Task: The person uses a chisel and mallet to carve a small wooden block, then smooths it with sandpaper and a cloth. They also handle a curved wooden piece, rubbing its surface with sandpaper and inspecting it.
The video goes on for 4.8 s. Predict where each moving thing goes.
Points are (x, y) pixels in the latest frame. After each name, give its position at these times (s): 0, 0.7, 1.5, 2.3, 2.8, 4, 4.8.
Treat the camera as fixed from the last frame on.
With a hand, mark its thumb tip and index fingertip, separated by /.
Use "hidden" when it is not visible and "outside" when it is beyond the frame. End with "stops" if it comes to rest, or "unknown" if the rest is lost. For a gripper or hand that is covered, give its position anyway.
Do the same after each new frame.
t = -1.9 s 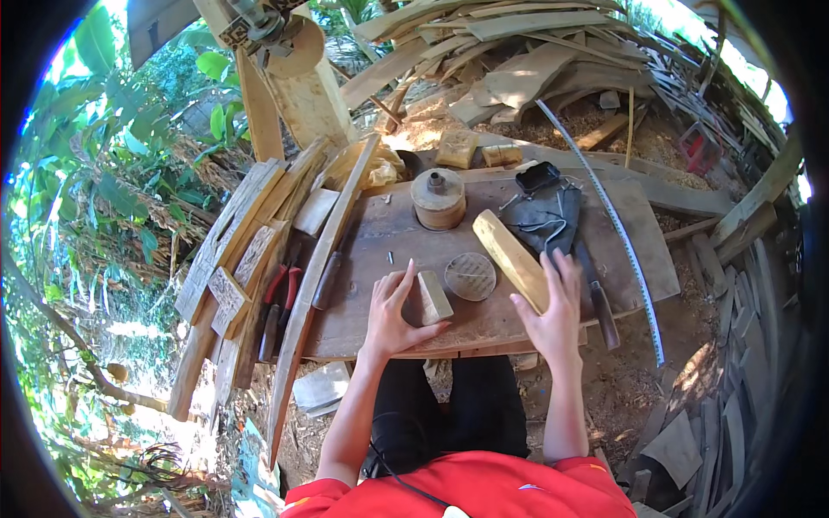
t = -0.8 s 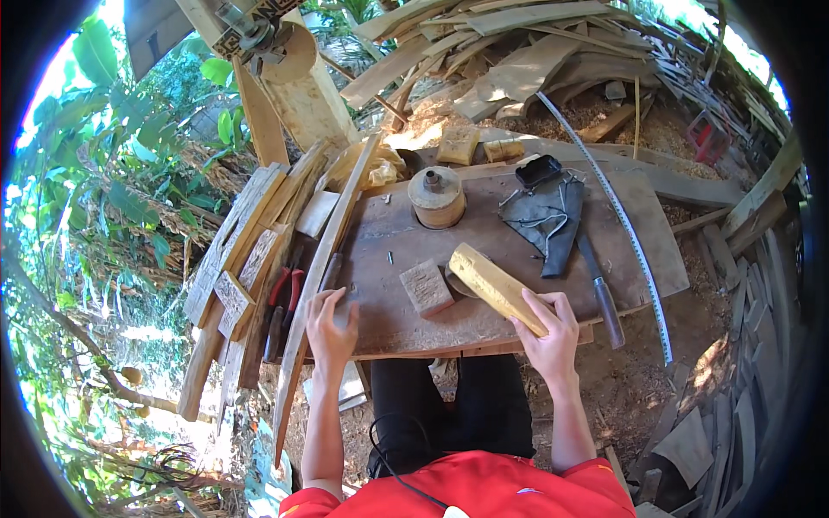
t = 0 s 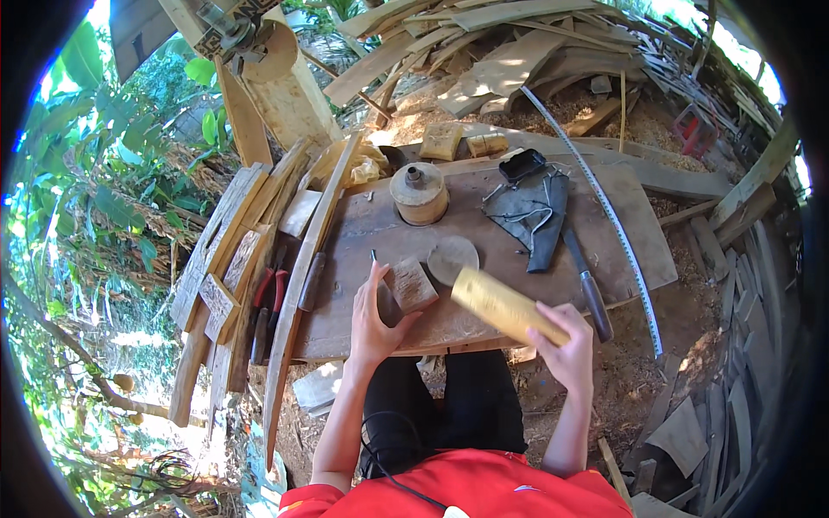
yellow wooden mallet stick: (508, 308) (490, 259) (496, 261) (543, 243) (540, 244) (476, 242) (457, 261)
round sandpaper disc: (452, 259) (475, 207) stops
small metal nail: (373, 255) (373, 255) hidden (386, 253) (401, 256) (404, 256) (409, 256)
left hand: (417, 315)/(375, 262) (416, 313)/(371, 262) (371, 254)/(362, 258) (392, 255)/(391, 245) (400, 262)/(399, 252) (411, 262)/(374, 217) (409, 261)/(407, 256)
right hand: (531, 333)/(541, 306) (506, 286)/(521, 263) (513, 282)/(529, 265) (563, 302)/(527, 265) (546, 291)/(517, 256) (472, 309)/(494, 261) (464, 309)/(467, 273)

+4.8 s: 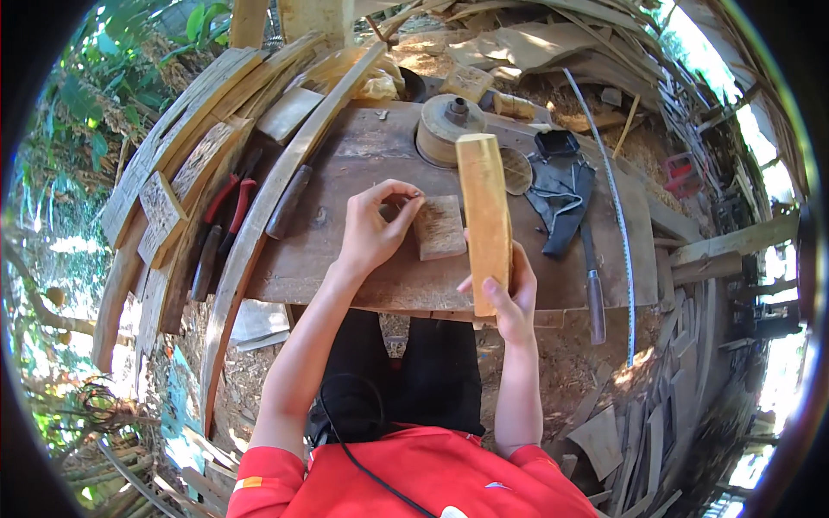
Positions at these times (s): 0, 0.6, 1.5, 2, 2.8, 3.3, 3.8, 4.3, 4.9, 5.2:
small square wooden block: (439, 227) (439, 227) (439, 227) (439, 227) (439, 227) (439, 227) (445, 233) (443, 185) (450, 183) (450, 183)
yellow wooden mallet stick: (486, 220) (460, 222) (506, 225) (484, 242) (527, 228) stops
small metal nail: (424, 197) (418, 197) (426, 202) (425, 205) hidden hidden (368, 209) stops
left hand: (419, 202)/(416, 196) (412, 203)/(411, 195) (416, 206)/(412, 196) (417, 205)/(411, 199) (389, 182)/(379, 171) (424, 195)/(410, 175) (452, 274)/(453, 189) (444, 221)/(427, 140) (343, 219)/(317, 191) (464, 211)/(433, 156)
right hand: (485, 278)/(488, 236) (465, 280)/(479, 236) (487, 297)/(523, 253) (489, 294)/(514, 257) (546, 256)/(556, 244) (549, 256)/(557, 245) (548, 260)/(556, 251) (539, 263)/(550, 251) stops

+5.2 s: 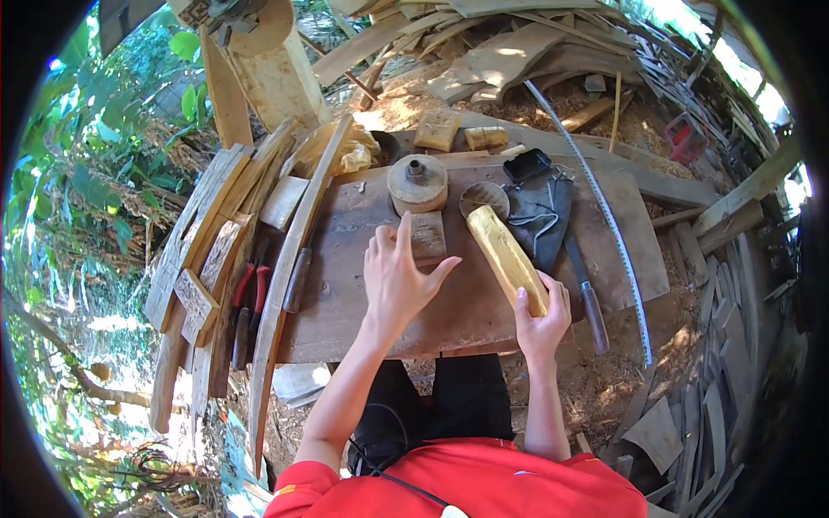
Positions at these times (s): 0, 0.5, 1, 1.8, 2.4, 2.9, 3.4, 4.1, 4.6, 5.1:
small square wooden block: (427, 237) (405, 243) (403, 242) (425, 239) stops
yellow wooden mallet stick: (506, 259) (507, 261) (505, 262) (508, 263) (505, 263) (509, 262) (509, 263) (508, 262) (501, 246) (690, 344)
wooden-handled chisel: (299, 271) (299, 271) (299, 271) (299, 271) (294, 275) (259, 276) (342, 315) (473, 318) (488, 301) (496, 264)
left hand: (446, 259)/(406, 218) (383, 240)/(384, 244) (409, 264)/(382, 259) (314, 286)/(292, 271) (287, 310)/(274, 302) (248, 278)/(237, 257) (391, 294)/(367, 297) (507, 345)/(489, 327) (513, 300)/(489, 292) (507, 270)/(492, 263)
right hand: (523, 291)/(538, 275) (520, 293)/(539, 275) (519, 295)/(538, 275) (517, 298)/(540, 276) (517, 297)/(539, 274) (517, 298)/(540, 273) (514, 299)/(539, 273) (514, 299)/(538, 272) (513, 295)/(538, 263) (611, 368)/(654, 309)

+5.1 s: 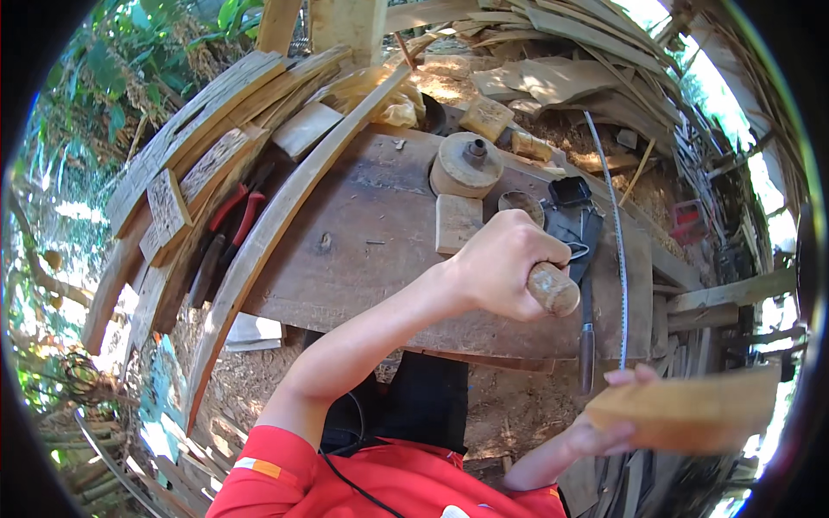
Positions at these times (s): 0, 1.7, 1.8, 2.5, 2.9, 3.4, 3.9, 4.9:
yellow wooden mallet stick: (684, 412) (555, 464) (551, 396) (560, 383) (532, 372) (635, 480) (560, 369) (555, 406)
wooden-handled chisel: (544, 281) (523, 328) (522, 328) (529, 290) (452, 158) (545, 286) (542, 298) (519, 320)
left hand: (552, 291)/(540, 279) (530, 348)/(528, 334) (530, 348)/(528, 334) (542, 290)/(528, 284) (505, 173)/(481, 194) (535, 297)/(534, 278) (531, 306)/(531, 291) (517, 323)/(515, 311)
right hand: (615, 416)/(657, 371) (501, 437)/(525, 418) (499, 432)/(517, 411) (515, 415)/(544, 382) (493, 408)/(513, 381) (562, 471)/(593, 428) (501, 413)/(542, 393) (492, 421)/(540, 390)

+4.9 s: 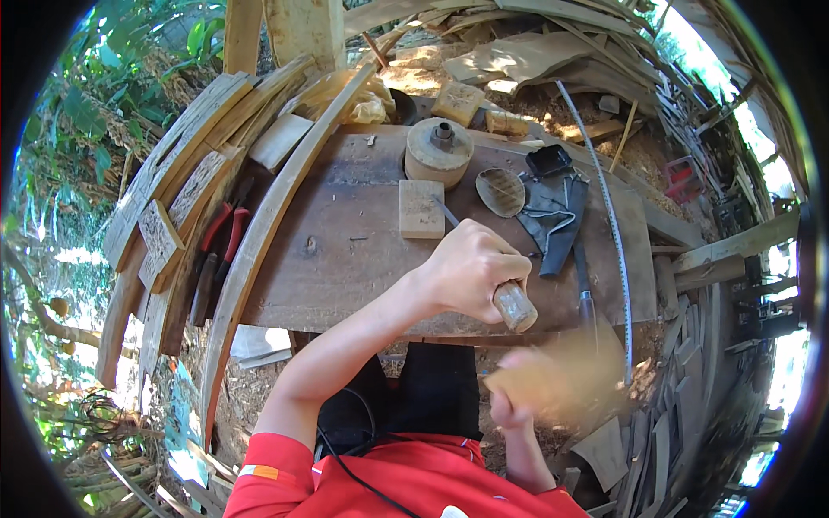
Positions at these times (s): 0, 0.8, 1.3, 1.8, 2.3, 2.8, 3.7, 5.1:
yellow wooden mallet stick: (560, 378) (542, 335) (626, 381) (575, 395) (577, 442) (583, 370) (608, 424) (574, 318)
wooden-handled chisel: (506, 295) (365, 177) (532, 264) (531, 280) (527, 290) (507, 244) (536, 259) (409, 136)
left hand: (505, 299)/(500, 287) (416, 162)/(398, 188) (526, 272)/(520, 257) (526, 284)/(523, 271) (527, 291)/(522, 281) (513, 244)/(502, 238) (532, 272)/(529, 252) (438, 134)/(434, 161)
right hand: (497, 401)/(542, 364) (510, 380)/(528, 344) (541, 418)/(568, 384) (512, 398)/(532, 380) (509, 418)/(549, 386) (528, 407)/(556, 356) (532, 395)/(558, 367) (543, 359)/(561, 321)

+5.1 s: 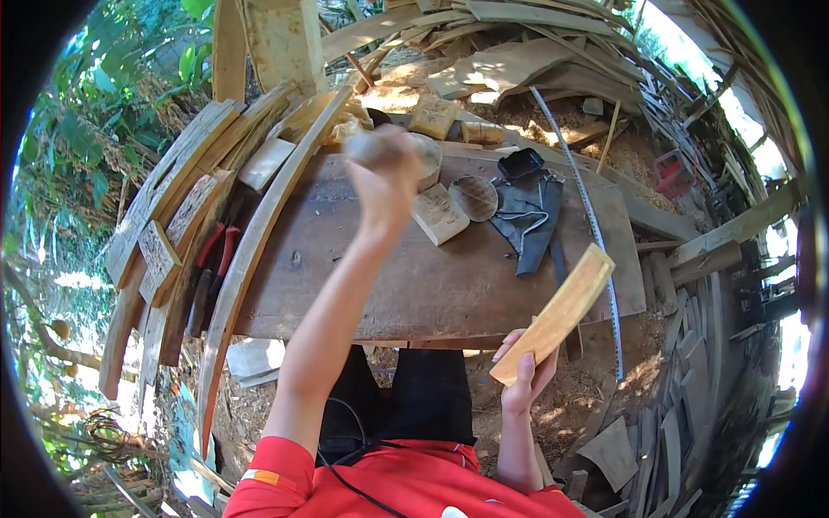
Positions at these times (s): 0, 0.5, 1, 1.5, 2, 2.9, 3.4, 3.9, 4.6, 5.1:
small square wooden block: (439, 214) (439, 214) (439, 214) (404, 251) (411, 241) (405, 245) (403, 257) (425, 244) (417, 248) (414, 239)
yellow wooden mallet stick: (554, 315) (554, 259) stops
round sandpaper disc: (473, 198) (473, 198) (473, 198) (443, 234) (397, 259) (399, 255) (420, 233) (393, 257) (432, 220) (382, 257)
wooden-handled chisel: (378, 152) (339, 256) (317, 252) stops
left hand: (403, 147)/(402, 172) (370, 280)/(345, 256) (434, 253)/(402, 204) (403, 286)/(385, 206) (402, 288)/(359, 204) (407, 289)/(352, 207) (403, 289)/(352, 215) (401, 293)/(349, 215) (392, 284)/(376, 227) (377, 277)/(368, 254)
right hand: (525, 357)/(543, 320) (548, 295)/(578, 272) (494, 251)/(499, 223) (462, 251)/(462, 237) (424, 269)/(413, 246) (423, 267)/(416, 241) (412, 275)/(409, 255) (403, 283)/(400, 265) (437, 249)/(435, 232) (389, 281)/(383, 253)

